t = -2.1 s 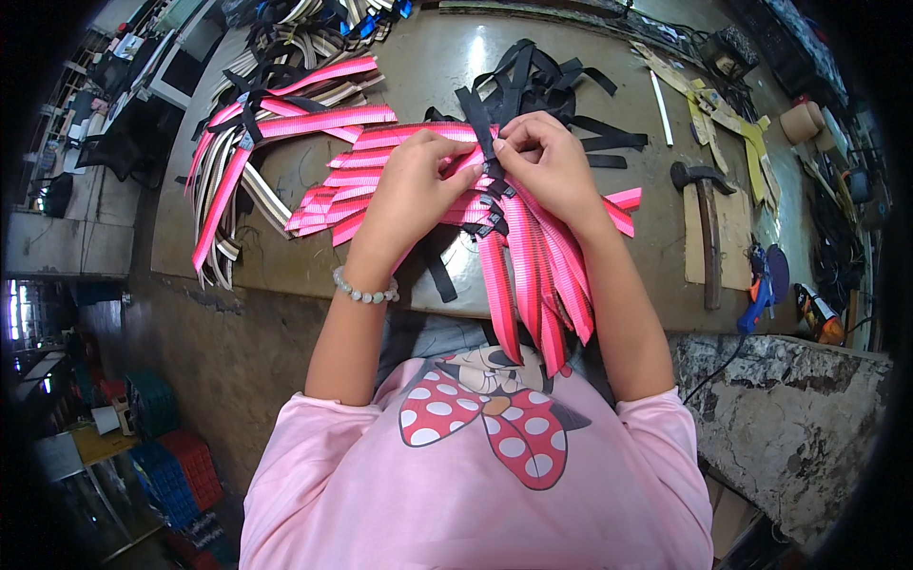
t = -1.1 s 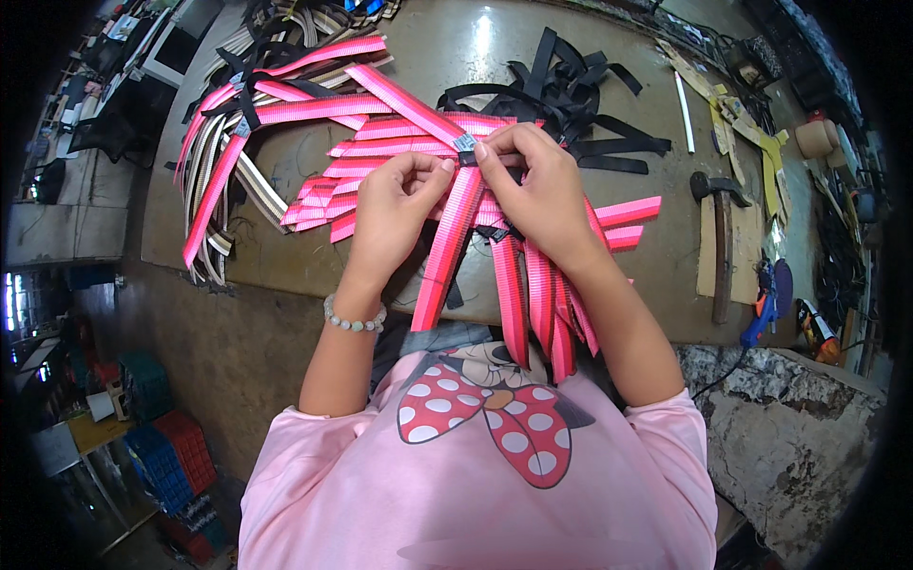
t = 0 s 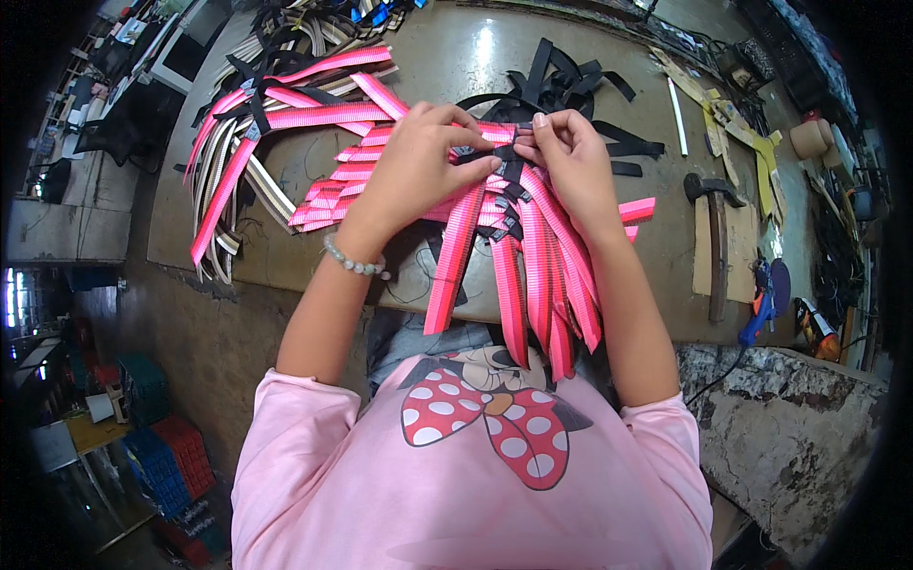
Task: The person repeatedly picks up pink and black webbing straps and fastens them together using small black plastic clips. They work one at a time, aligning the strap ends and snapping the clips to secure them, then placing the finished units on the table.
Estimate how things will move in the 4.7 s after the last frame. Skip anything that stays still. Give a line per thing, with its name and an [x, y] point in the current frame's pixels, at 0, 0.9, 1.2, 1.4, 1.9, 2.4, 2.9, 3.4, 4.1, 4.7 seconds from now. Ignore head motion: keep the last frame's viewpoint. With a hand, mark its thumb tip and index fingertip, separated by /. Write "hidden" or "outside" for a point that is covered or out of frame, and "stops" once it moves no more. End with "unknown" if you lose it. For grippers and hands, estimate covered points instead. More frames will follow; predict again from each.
pink V-shaped strap with black tail: [478, 157] [479, 148] [450, 42] [232, 40] [221, 104] stops
pink V-shaped strap with black tail: hidden hidden [508, 169] [508, 169] [511, 173] [517, 179] [512, 172] [511, 173] [516, 181] [507, 188]
small dark clip-like tool: [525, 130] [603, 107] [628, 101] [585, 97] [544, 133] [553, 154] [532, 151] hidden hidden hidden
left hand: [487, 163]/[482, 148] [462, 156]/[470, 133] [406, 41]/[410, 33] [201, 63]/[202, 55] [505, 182]/[485, 165] [522, 183]/[489, 176] [508, 152]/[504, 158] [500, 152]/[486, 156] [506, 204]/[506, 170] [488, 186]/[483, 181]
right hand: [535, 113]/[531, 130] [512, 140]/[516, 143] [642, 102]/[626, 102] [601, 100]/[586, 106] [547, 118]/[546, 131] [566, 155]/[559, 156] [548, 150]/[541, 157] [523, 154]/[531, 162] [545, 145]/[543, 152] [515, 177]/[522, 186]

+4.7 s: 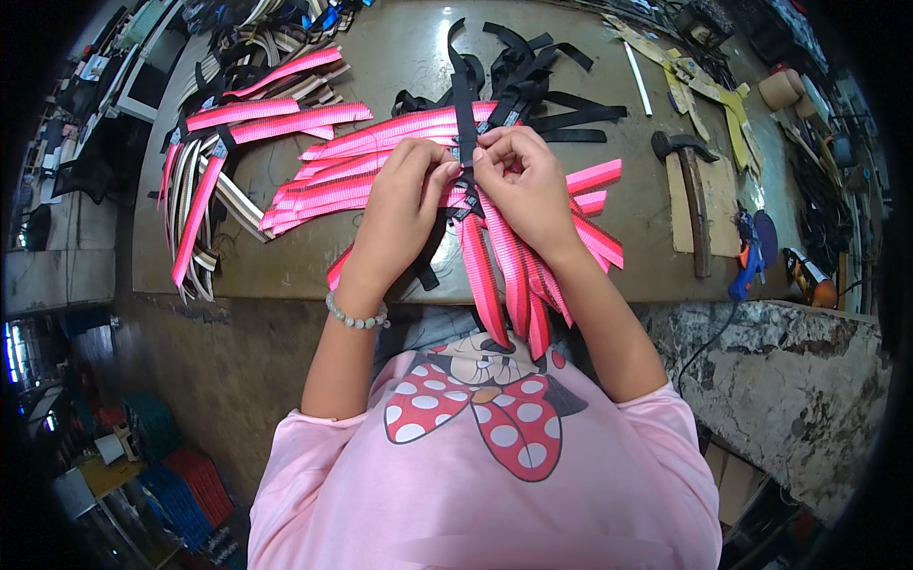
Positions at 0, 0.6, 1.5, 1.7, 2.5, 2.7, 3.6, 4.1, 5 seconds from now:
pink V-shaped strap with black tail: [466, 167] [468, 164] [442, 176] [443, 174] [445, 173] [450, 173] [446, 172] [359, 5] [224, 108]
small dark clip-like tool: hidden [515, 109] hidden hidden [469, 138] [463, 149] [472, 138] [579, 95] hidden
left hand: [448, 169]/[443, 164] [457, 181]/[450, 152] [444, 195]/[439, 179] [436, 188]/[437, 185] [427, 152]/[420, 133] [436, 186]/[425, 166] [424, 154]/[414, 138] [280, 36]/[279, 16] [269, 145]/[282, 108]
right hand: [475, 156]/[484, 165] [533, 107]/[524, 120] [454, 167]/[455, 164] [456, 165]/[457, 160] [477, 130]/[476, 139] [469, 144]/[468, 148] [484, 131]/[482, 132] [584, 113]/[578, 101] [433, 143]/[432, 126]

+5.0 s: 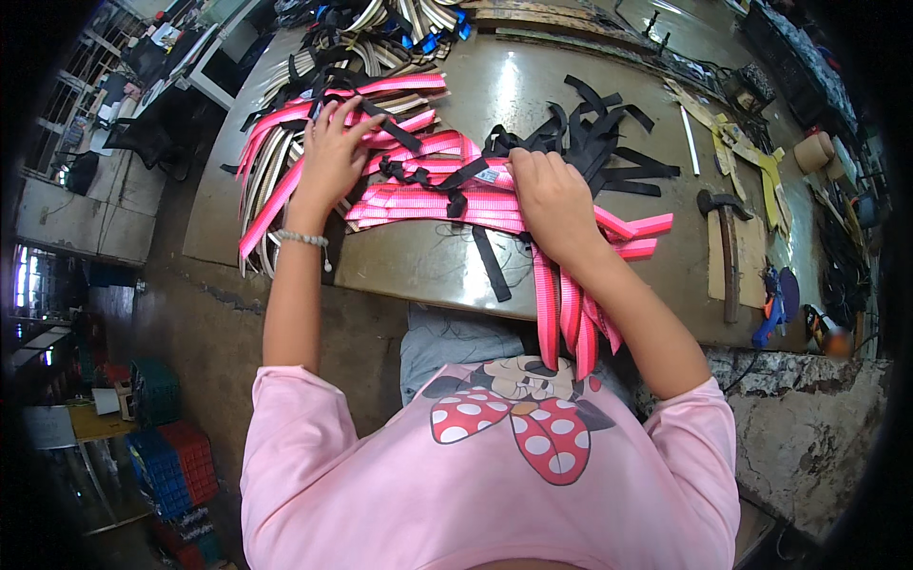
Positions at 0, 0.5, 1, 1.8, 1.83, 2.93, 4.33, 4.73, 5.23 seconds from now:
pink V-shaped strap with black tail: [325, 103] [285, 106] stops
pink V-shaped strap with black tail: hidden hidden [558, 228] [540, 216] [539, 216] [543, 213] [519, 204] stops
small dark clip-like tool: hidden hidden hidden hidden hidden [551, 200] hidden hidden [622, 207]
left hand: [358, 148]/[377, 116] [431, 140]/[451, 105] [519, 227]/[512, 207] [531, 217]/[525, 205] [531, 216]/[527, 205] [424, 229]/[415, 229] [504, 224]/[500, 225] [503, 226]/[498, 227] [503, 213]/[515, 187]
right hand: [519, 175]/[520, 161] [638, 155]/[641, 164] [726, 195]/[727, 203] [555, 210]/[554, 210] [554, 212]/[553, 211] [561, 199]/[557, 203] [527, 224]/[536, 226] [519, 230]/[529, 231] [631, 217]/[622, 212]

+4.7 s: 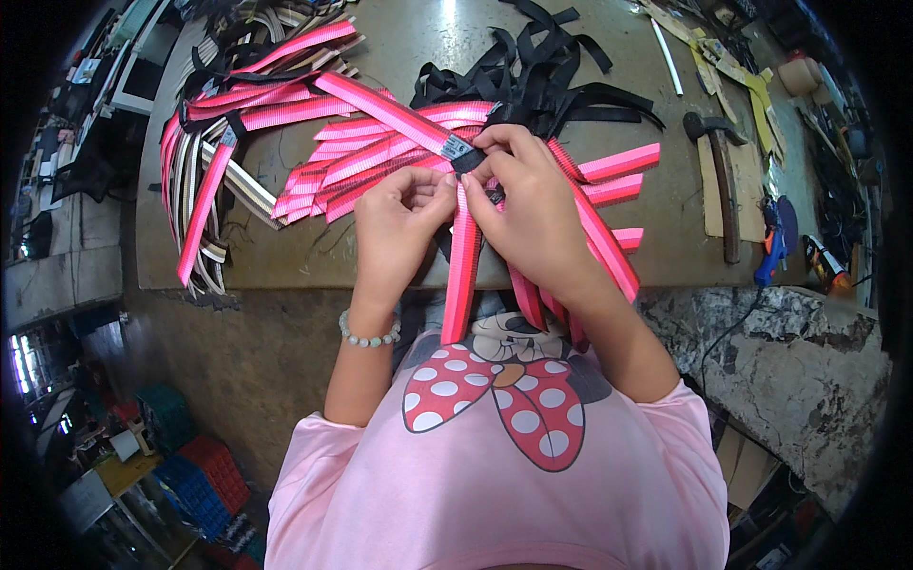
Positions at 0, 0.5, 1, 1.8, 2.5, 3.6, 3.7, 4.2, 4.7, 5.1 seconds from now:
pink V-shaped strap with black tail: [462, 155] [470, 154] [168, 68] [187, 105] stops
pink V-shaped strap with black tail: hidden hidden [517, 135] [497, 173] [484, 181] [498, 179] [477, 153] [465, 170] [458, 174] [458, 176]
small dark clip-like tool: hidden [597, 140] [641, 152] [513, 151] hidden [569, 139] [671, 117] hidden hidden hidden
left hand: [453, 180]/[448, 180] [450, 165]/[459, 131] [158, 79]/[154, 79] [483, 184]/[477, 169] [460, 173]/[463, 177] [495, 211]/[481, 170] [467, 196]/[458, 170] [454, 184]/[452, 180] [444, 179]/[447, 187] [444, 183]/[445, 190]
right hand: [472, 183]/[484, 182] [610, 152]/[598, 145] [648, 165]/[638, 160] [523, 155]/[519, 139] [507, 177]/[505, 168] [582, 152]/[577, 136] [681, 124]/[670, 113] [491, 165]/[488, 153] [474, 181]/[472, 168] [471, 186]/[464, 174]

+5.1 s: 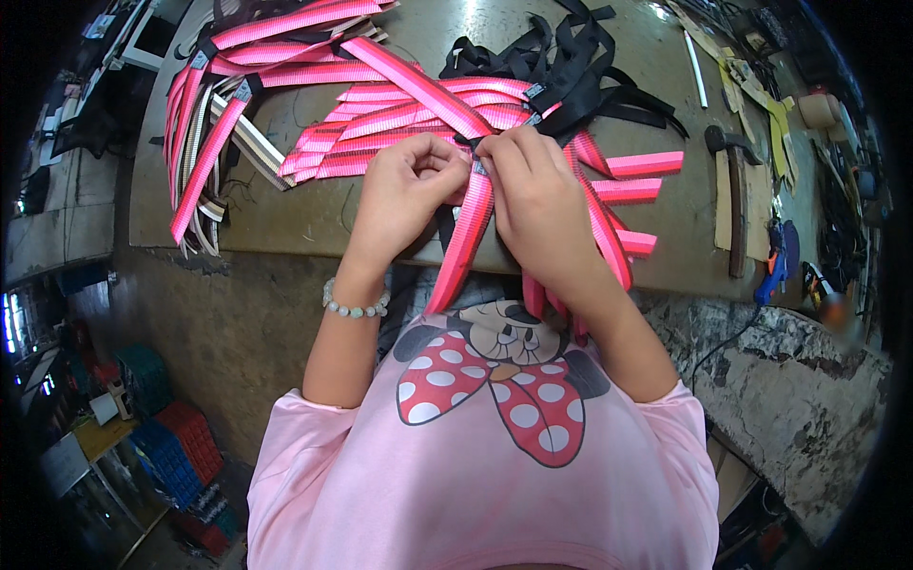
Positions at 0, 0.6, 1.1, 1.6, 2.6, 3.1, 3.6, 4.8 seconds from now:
pink V-shaped strap with black tail: [481, 154] [498, 152] [504, 167] [217, 46] [204, 46] stops
pink V-shaped strap with black tail: hidden hidden hidden [539, 100] [521, 128] [506, 142] [496, 140] [509, 145]
small dark clip-like tool: hidden [669, 157] [677, 168] [675, 167] [548, 113] hidden hidden hidden
left hand: [465, 160]/[463, 168] [476, 133]/[479, 95] [464, 145]/[481, 123] [255, 19]/[240, 5] [540, 135]/[497, 118] [492, 123]/[472, 128] [482, 115]/[465, 124] [499, 169]/[501, 151]
right hand: [493, 166]/[487, 153] [676, 169]/[673, 157] [682, 177]/[677, 169] [680, 177]/[676, 168] [559, 120]/[557, 114] [529, 143]/[532, 130] [517, 145]/[516, 128] [540, 155]/[541, 144]

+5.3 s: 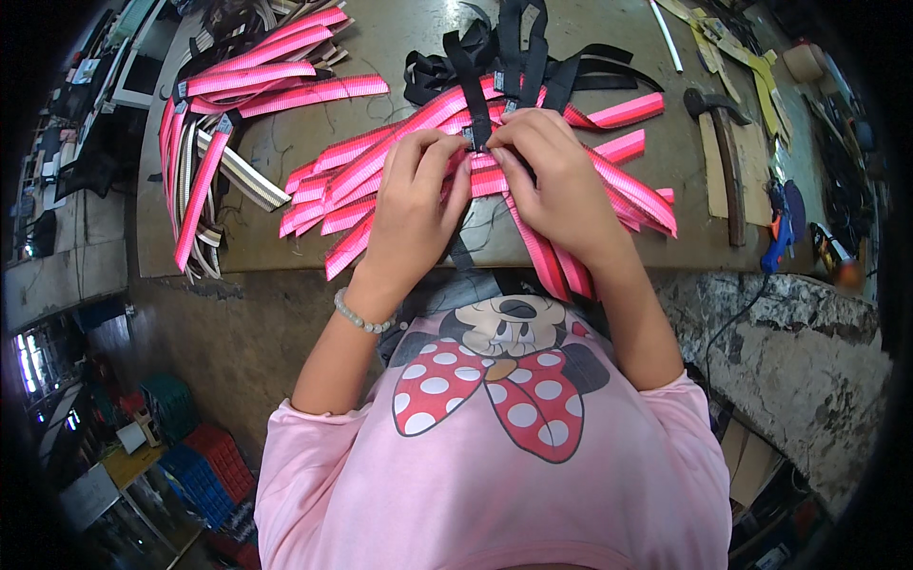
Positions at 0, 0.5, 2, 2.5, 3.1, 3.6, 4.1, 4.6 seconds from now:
pink V-shaped strap with black tail: [481, 138] [441, 100] [433, 121] [435, 127] [443, 113] [185, 77] [191, 90] [191, 90]
pink V-shaped strap with black tail: [543, 228] [543, 228] [543, 228] [543, 228] [543, 228] [543, 228] [555, 242] [484, 145]
small dark clip-like tool: hidden [628, 67] hidden hidden hidden [544, 56] [580, 21] [501, 121]
left hand: [469, 172]/[460, 147] [414, 119]/[416, 98] [433, 143]/[420, 141] [418, 149]/[414, 139] [444, 106]/[426, 74] [158, 105]/[172, 95] [551, 243]/[532, 208] [478, 135]/[474, 131]
right hand: [499, 154]/[500, 141] [653, 88]/[627, 67] [457, 132]/[451, 116] [452, 140]/[449, 126] [485, 89]/[476, 84] [554, 64]/[551, 55] [596, 32]/[583, 22] [509, 125]/[507, 115]

